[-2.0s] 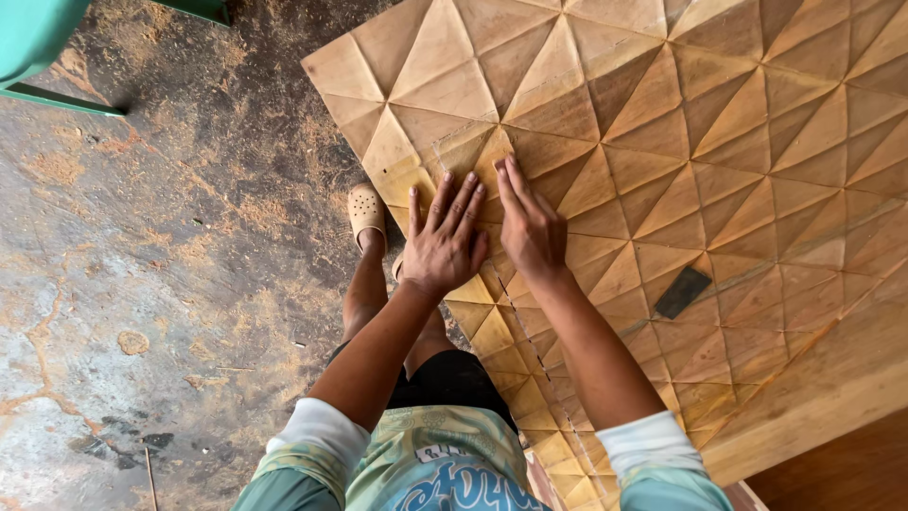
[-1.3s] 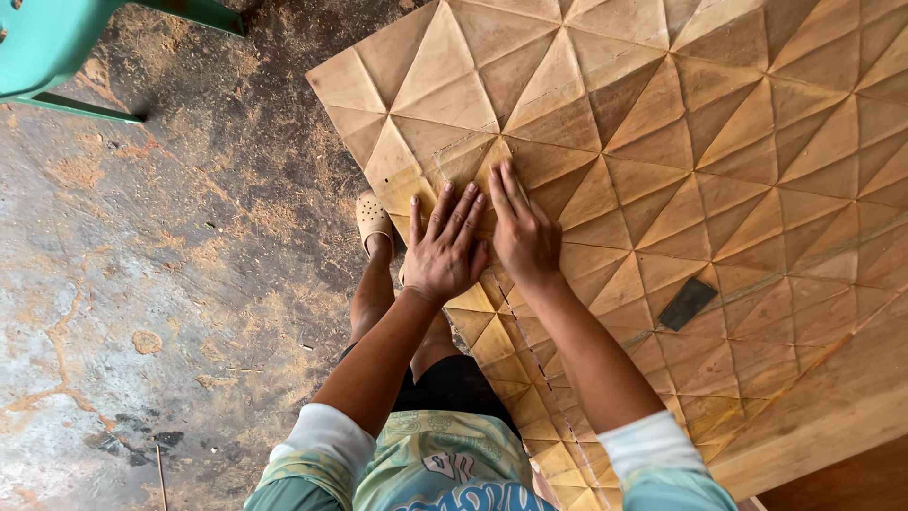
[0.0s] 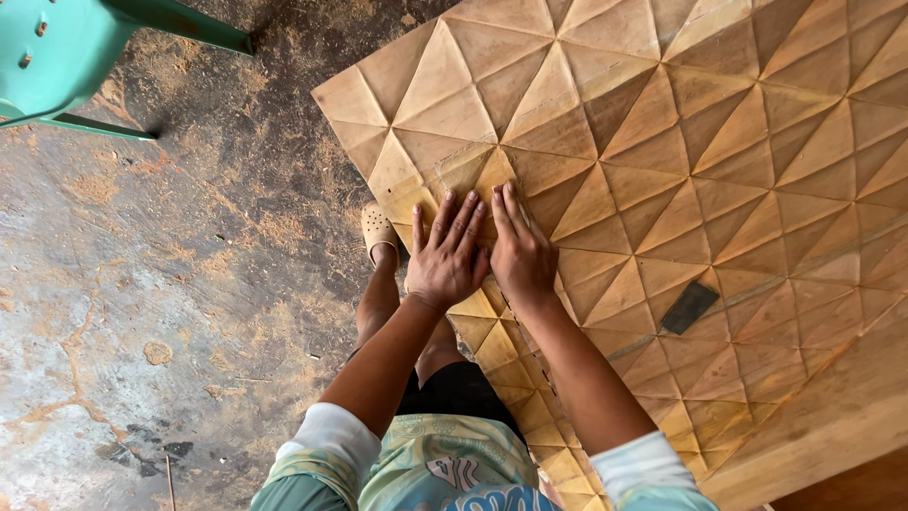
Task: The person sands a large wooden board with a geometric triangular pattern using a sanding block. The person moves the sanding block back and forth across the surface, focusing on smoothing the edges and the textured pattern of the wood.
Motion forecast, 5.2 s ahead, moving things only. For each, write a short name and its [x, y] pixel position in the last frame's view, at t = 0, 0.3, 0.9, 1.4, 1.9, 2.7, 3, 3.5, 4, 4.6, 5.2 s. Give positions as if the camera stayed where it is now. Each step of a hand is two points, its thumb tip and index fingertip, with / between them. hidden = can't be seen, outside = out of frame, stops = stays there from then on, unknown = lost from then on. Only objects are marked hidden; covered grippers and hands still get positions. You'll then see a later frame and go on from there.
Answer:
small folded reddish-brown sandpaper: [501, 189] [501, 190] [498, 165] [501, 166] [501, 166] [502, 178] [503, 185] [494, 151] [502, 182] [502, 179] [507, 134]
right hand: [507, 203]/[496, 170] [507, 213]/[498, 176] [504, 207]/[496, 167] [503, 206]/[496, 166] [504, 203]/[497, 166] [510, 205]/[500, 171] [512, 201]/[499, 169] [504, 203]/[495, 167] [511, 205]/[502, 167] [511, 202]/[498, 164] [520, 173]/[514, 143]

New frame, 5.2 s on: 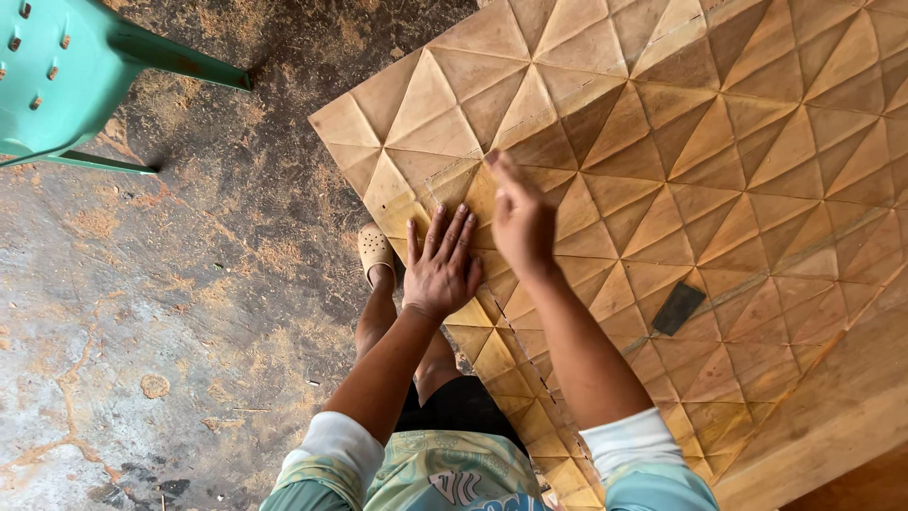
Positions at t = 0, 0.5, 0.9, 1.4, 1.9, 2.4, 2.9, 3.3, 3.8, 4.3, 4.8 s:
small folded reddish-brown sandpaper: [494, 159] [566, 242] [540, 255] [511, 205] [501, 194] [494, 174] [498, 198] [498, 178] [495, 172] [502, 201] [489, 181]
left hand: [478, 258]/[471, 214] [517, 265]/[514, 215] [407, 168]/[362, 132] stops
right hand: [508, 195]/[501, 167] [570, 265]/[579, 238] [556, 259]/[556, 246] [506, 209]/[518, 211] [501, 192]/[517, 208] [489, 188]/[508, 201] [495, 190]/[509, 202] [496, 184]/[512, 198] [494, 186]/[511, 202] [497, 188]/[511, 203] [488, 197]/[506, 212]

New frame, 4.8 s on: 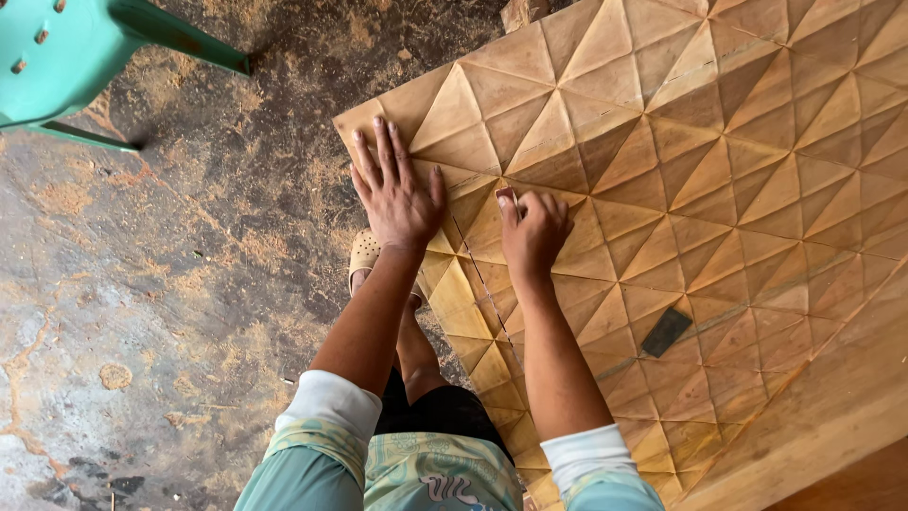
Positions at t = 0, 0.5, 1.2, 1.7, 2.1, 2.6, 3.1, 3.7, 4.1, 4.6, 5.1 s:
small folded reddish-brown sandpaper: [505, 196] [497, 226] [501, 212] [500, 225] [489, 236] [493, 204] [475, 237] [505, 185] [498, 184] [504, 168] [483, 218]
left hand: [434, 173]/[388, 127] [435, 170]/[389, 125] [435, 167]/[388, 124] [436, 168]/[391, 124] [436, 167]/[390, 124] [435, 167]/[388, 122] [438, 167]/[392, 122] [442, 160]/[394, 113] [440, 158]/[407, 106] stops
right hand: [503, 211]/[519, 227] [494, 218]/[510, 236] [498, 217]/[512, 236] [498, 218]/[511, 236] [492, 218]/[505, 238] [490, 218]/[498, 240] [485, 211]/[492, 229] [490, 208]/[495, 219] [484, 203]/[491, 217] [491, 178]/[501, 193] [482, 201]/[487, 217]

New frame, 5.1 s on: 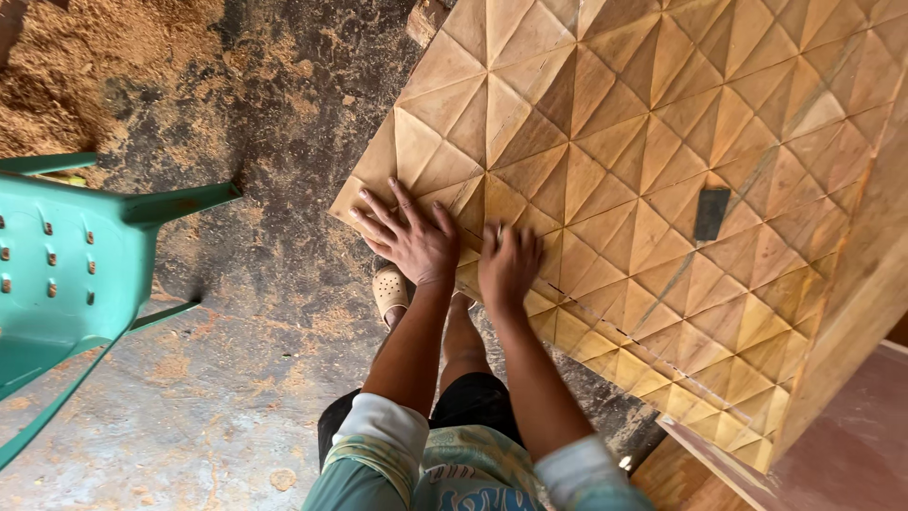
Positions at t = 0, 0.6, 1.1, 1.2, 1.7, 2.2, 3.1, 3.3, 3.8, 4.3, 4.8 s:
small folded reddish-brown sandpaper: [497, 229] [491, 277] [498, 256] [486, 281] [491, 274] [494, 236] [490, 268] [494, 250] [491, 264] [494, 248] [513, 225]
right hand: [488, 216]/[499, 225] [488, 275]/[499, 288] [486, 284]/[494, 299] [485, 279]/[491, 295] [488, 253]/[494, 264] [491, 223]/[495, 232] [486, 264]/[494, 276] [488, 255]/[495, 268] [488, 250]/[496, 267] [494, 233]/[502, 256] [516, 224]/[515, 245]

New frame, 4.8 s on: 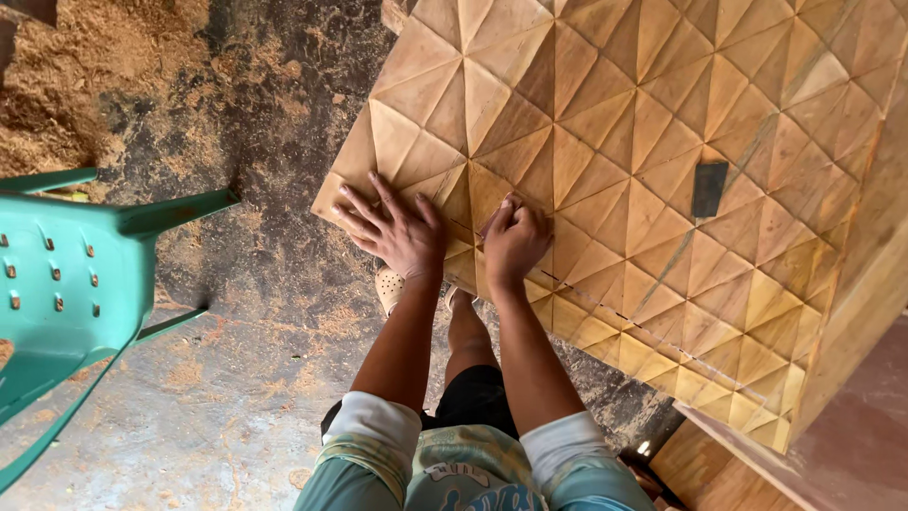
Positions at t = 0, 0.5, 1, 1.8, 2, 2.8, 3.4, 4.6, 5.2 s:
small folded reddish-brown sandpaper: [498, 213] [489, 234] [496, 215] [484, 231] [487, 218] [481, 225] [475, 226] [475, 217] [480, 223]
left hand: [416, 195]/[366, 173] [418, 195]/[369, 173] [415, 195]/[368, 174] [456, 263]/[442, 219] [440, 246]/[435, 202] [402, 191]/[374, 158] [441, 271]/[400, 247] [452, 273]/[441, 272] [452, 277]/[445, 272]
right hand: [501, 211]/[501, 234] [497, 214]/[498, 233] [503, 207]/[506, 229] [495, 204]/[500, 225] [498, 205]/[500, 224] [488, 209]/[492, 227] [480, 208]/[491, 232] [479, 199]/[487, 226] [481, 200]/[487, 222]

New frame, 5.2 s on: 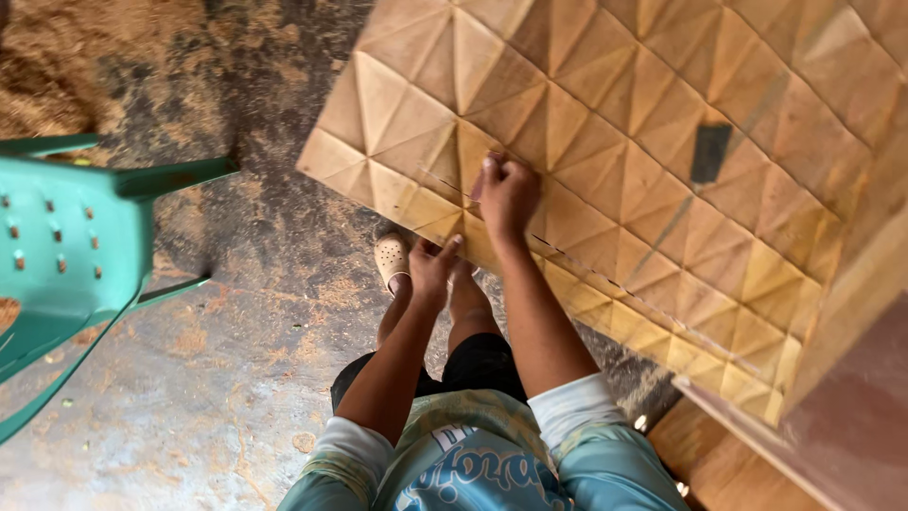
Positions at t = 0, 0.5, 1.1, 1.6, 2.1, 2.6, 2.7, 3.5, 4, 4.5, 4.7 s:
small folded reddish-brown sandpaper: [484, 179] [543, 343] hidden hidden hidden hidden hidden hidden hidden hidden hidden
large wooden board with triangular pattern: [636, 97] [636, 97] [625, 235] [629, 237] [619, 232] [596, 219] [592, 214] [579, 206] [578, 202] [596, 146] [596, 146]
left hand: [457, 237]/[450, 232] [475, 256]/[472, 247] [471, 265]/[465, 256] [480, 273]/[473, 257] [480, 269]/[470, 258] [410, 242]/[415, 225] [410, 242]/[417, 225] [403, 239]/[410, 222] [420, 246]/[426, 233] [448, 268]/[449, 274] [469, 291]/[464, 288]
right hand: [484, 154]/[491, 178] [554, 329]/[552, 329] [596, 326]/[582, 324] [592, 327]/[586, 326] [592, 323]/[581, 327] [608, 330]/[595, 330] [609, 330]/[596, 331] [609, 324]/[598, 329] [609, 336]/[597, 338] [576, 303]/[563, 316] [491, 269]/[477, 260]

